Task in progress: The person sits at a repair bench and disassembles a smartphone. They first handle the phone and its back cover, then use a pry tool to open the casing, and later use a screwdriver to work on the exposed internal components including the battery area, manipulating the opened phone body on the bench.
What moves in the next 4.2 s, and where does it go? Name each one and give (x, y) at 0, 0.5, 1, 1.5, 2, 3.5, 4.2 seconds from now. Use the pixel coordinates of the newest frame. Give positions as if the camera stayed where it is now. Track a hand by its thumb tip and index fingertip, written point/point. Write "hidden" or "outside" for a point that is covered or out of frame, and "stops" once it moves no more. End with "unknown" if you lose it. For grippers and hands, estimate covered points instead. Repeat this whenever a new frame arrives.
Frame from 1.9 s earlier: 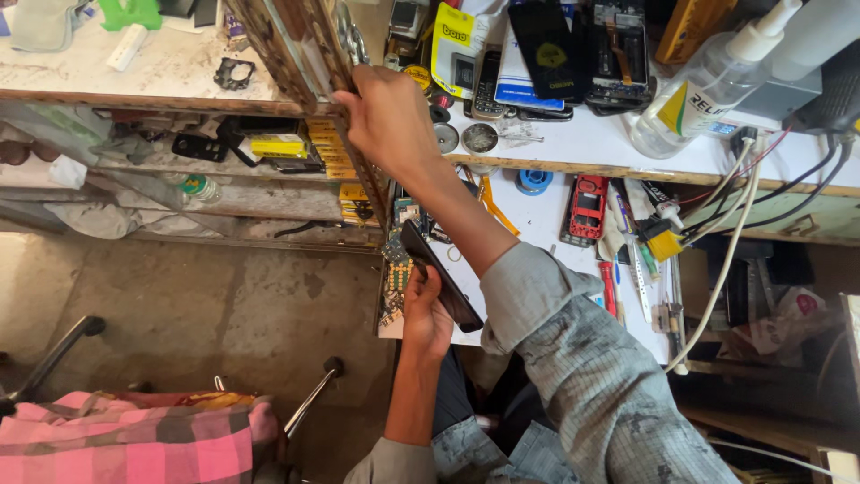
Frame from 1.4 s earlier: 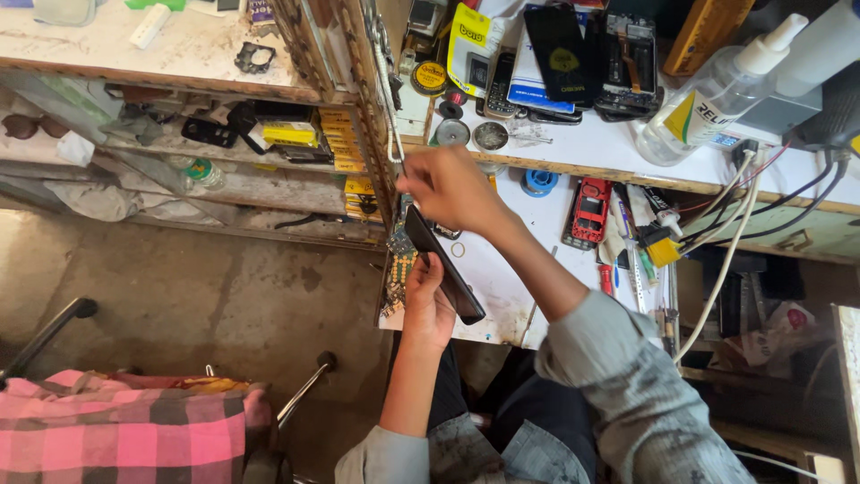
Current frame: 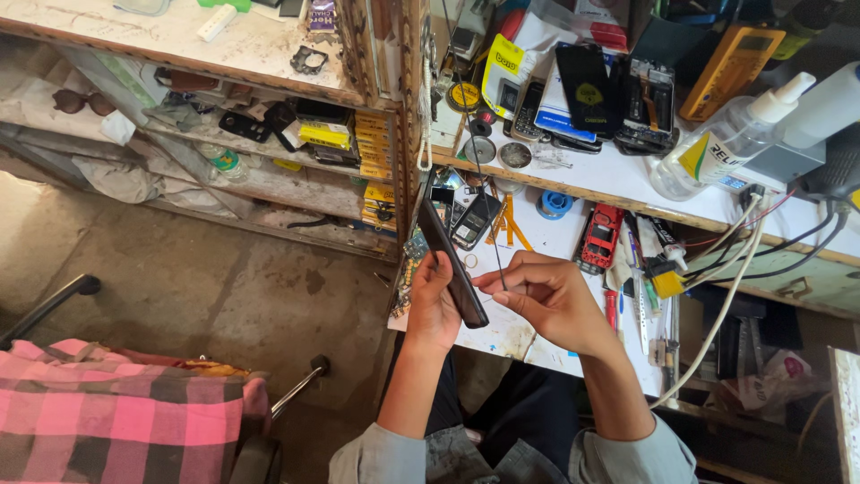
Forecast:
black smartphone: (453, 263) (448, 256) (445, 255) (437, 253) (426, 254) (461, 274) (492, 276)
left hand: (441, 254)/(449, 248) (435, 247)/(440, 243) (433, 245)/(439, 242) (436, 244)/(431, 232) (428, 242)/(421, 238) (470, 259)/(455, 251) (504, 279)/(486, 256)
right hand: (497, 295)/(488, 291) (495, 296)/(492, 296) (493, 296)/(492, 300) (490, 296)/(493, 290) (488, 286)/(498, 293) (519, 289)/(514, 287) (526, 325)/(521, 303)

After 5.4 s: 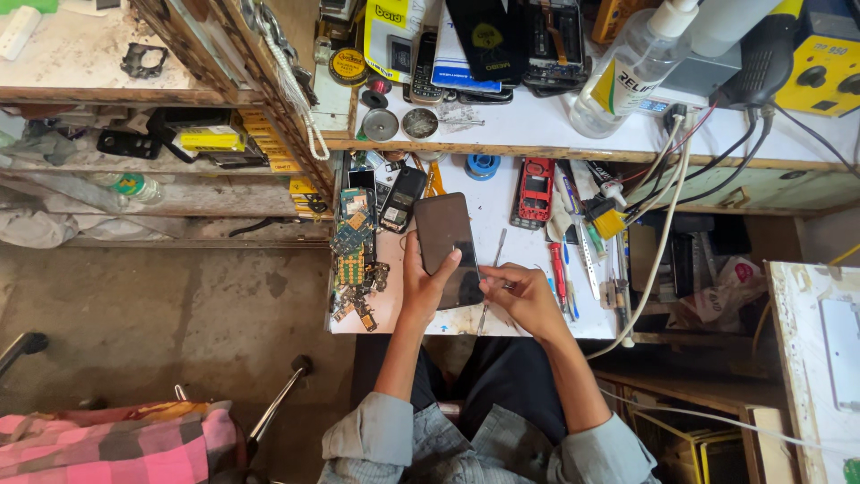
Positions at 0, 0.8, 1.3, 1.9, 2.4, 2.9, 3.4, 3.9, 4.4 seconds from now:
small SIM card tray: hidden (483, 286) (486, 285) (503, 265) (509, 234) (476, 202) (471, 194) stops
right hand: (486, 289)/(480, 272) (487, 288)/(476, 273) (493, 287)/(482, 272) (514, 265)/(503, 253) (516, 234)/(511, 220) (488, 196)/(480, 186) (479, 186)/(486, 183) (469, 183)/(487, 185) (458, 272)/(463, 276)

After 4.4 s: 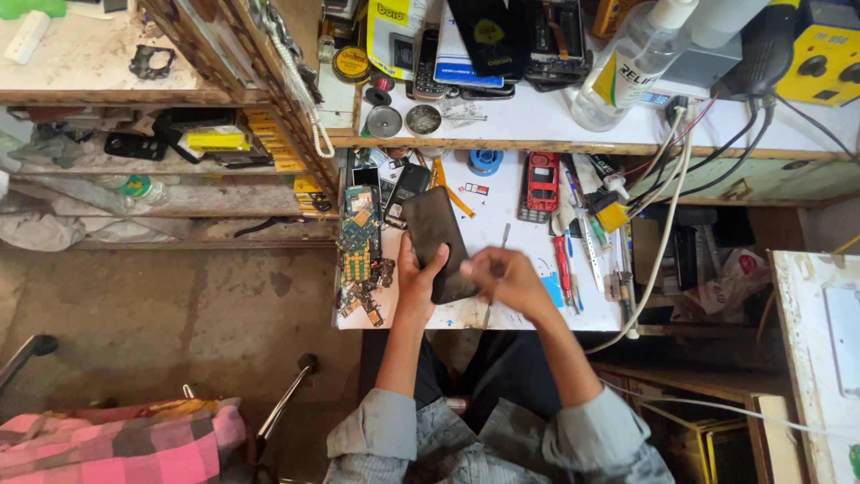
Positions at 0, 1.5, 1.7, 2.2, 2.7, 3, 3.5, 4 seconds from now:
black smartphone: (439, 245) (460, 258) (459, 262) (456, 262) (451, 267) (447, 271) (449, 263) (466, 262)
left hand: (448, 245)/(429, 219) (410, 252)/(466, 224) (412, 247)/(467, 223) (408, 251)/(458, 225) (411, 250)/(454, 226) (409, 250)/(455, 226) (411, 251)/(453, 225) (434, 238)/(470, 228)
right hand: (462, 268)/(468, 272) (457, 310)/(496, 251) (457, 310)/(494, 257) (459, 309)/(494, 261) (478, 297)/(489, 266) (475, 302)/(492, 266) (456, 321)/(471, 271) (515, 295)/(493, 265)

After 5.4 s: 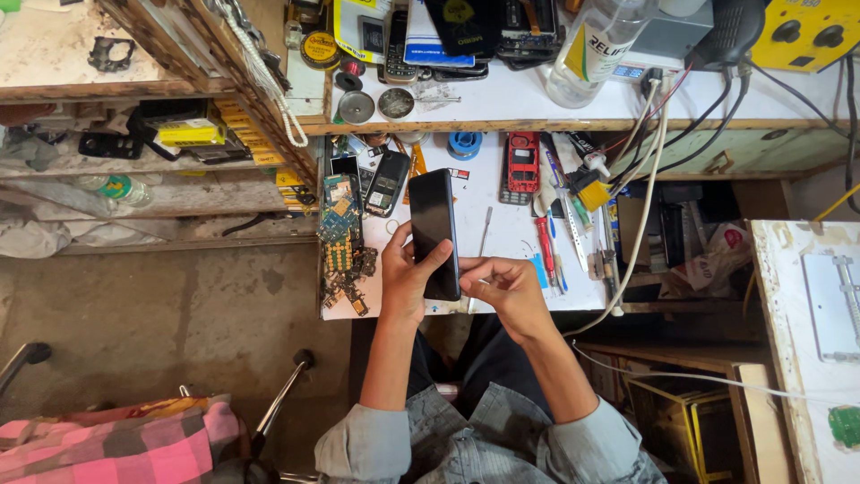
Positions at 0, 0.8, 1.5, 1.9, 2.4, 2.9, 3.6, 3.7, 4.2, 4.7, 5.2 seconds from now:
black smartphone: (434, 234) (435, 239) (439, 243) (440, 246) (440, 249) (445, 250) (446, 250) (445, 251) (453, 248) (452, 250) (446, 249)
thin metal pry blade: (480, 281) (475, 282) (473, 277) (473, 278) (474, 277) (476, 266) (475, 266) (475, 265) (487, 230) stops
left hand: (450, 244)/(432, 219) (455, 248)/(435, 222) (460, 249)/(439, 221) (462, 252)/(440, 229) (462, 255)/(438, 226) (465, 258)/(443, 225) (466, 261)/(444, 223) (468, 264)/(446, 226) (475, 290)/(443, 230) (462, 296)/(440, 228) (446, 303)/(430, 224)
right hand: (466, 284)/(466, 282) (470, 288)/(474, 286) (473, 280)/(475, 278) (473, 283)/(474, 281) (474, 280)/(477, 281) (481, 273)/(481, 271) (477, 274)/(479, 274) (477, 275)/(480, 274) (485, 238)/(489, 239) (492, 229)/(497, 232) (495, 236)/(500, 239)

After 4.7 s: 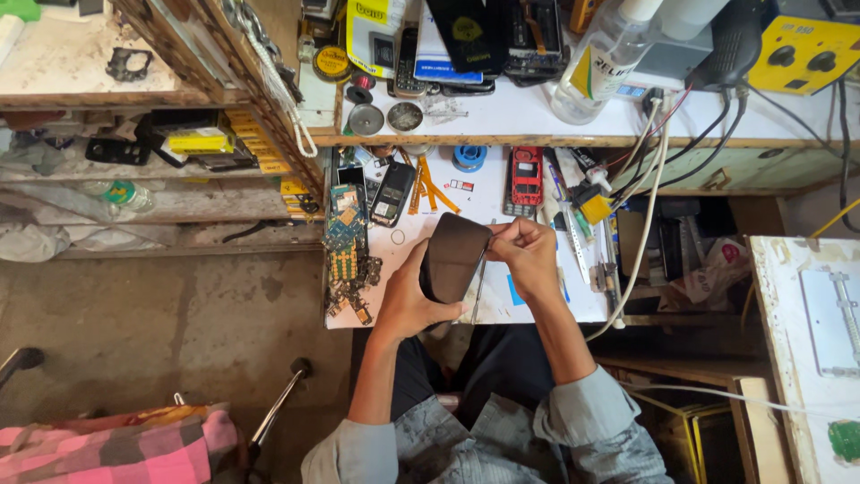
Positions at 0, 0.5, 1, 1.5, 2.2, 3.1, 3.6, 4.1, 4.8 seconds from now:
black smartphone: (454, 261) (448, 260) (457, 254) (431, 249) (431, 263) (422, 260) (425, 263) (425, 265) (432, 264)
thin metal pry blade: (492, 239) (493, 245) hidden hidden (496, 266) (481, 272) (482, 272) (483, 268) (493, 265)
left hand: (464, 307)/(442, 239) (448, 313)/(433, 235) (432, 302)/(440, 224) (387, 235)/(373, 203) (389, 237)/(381, 215) (380, 238)/(370, 217) (377, 233)/(375, 218) (382, 236)/(375, 218) (390, 237)/(382, 218)
right hand: (494, 240)/(498, 243) (497, 247)/(502, 251) (506, 269)/(490, 217) (490, 295)/(494, 233) (493, 270)/(493, 256) (481, 283)/(492, 281) (481, 282)/(490, 269) (482, 274)/(495, 273) (494, 266)/(504, 269)

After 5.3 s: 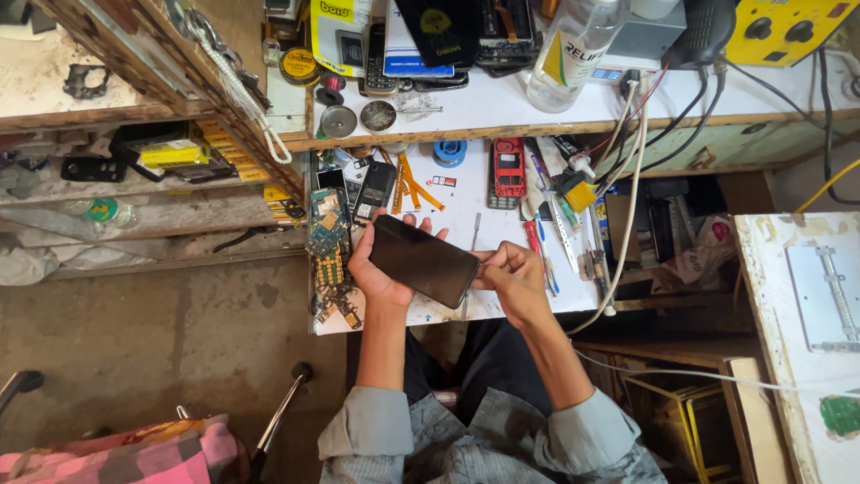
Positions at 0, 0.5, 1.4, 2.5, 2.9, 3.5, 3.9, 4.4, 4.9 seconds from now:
black smartphone: (422, 261) (425, 264) (431, 246) (436, 261) (435, 262) (439, 270) (440, 271) (441, 271) (452, 276)
left hand: (368, 228)/(383, 211) (377, 221)/(396, 210) (446, 231)/(404, 196) (454, 264)/(420, 205) (454, 266)/(418, 204) (458, 277)/(428, 209) (447, 269)/(424, 209) (461, 289)/(426, 210) (473, 290)/(446, 215)
right hand: (485, 269)/(490, 268) (490, 272)/(496, 275) (470, 290)/(461, 254) (468, 303)/(463, 273) (468, 306)/(462, 276) (464, 296)/(460, 275) (466, 298)/(462, 276) (467, 298)/(463, 277) (484, 260)/(480, 256)

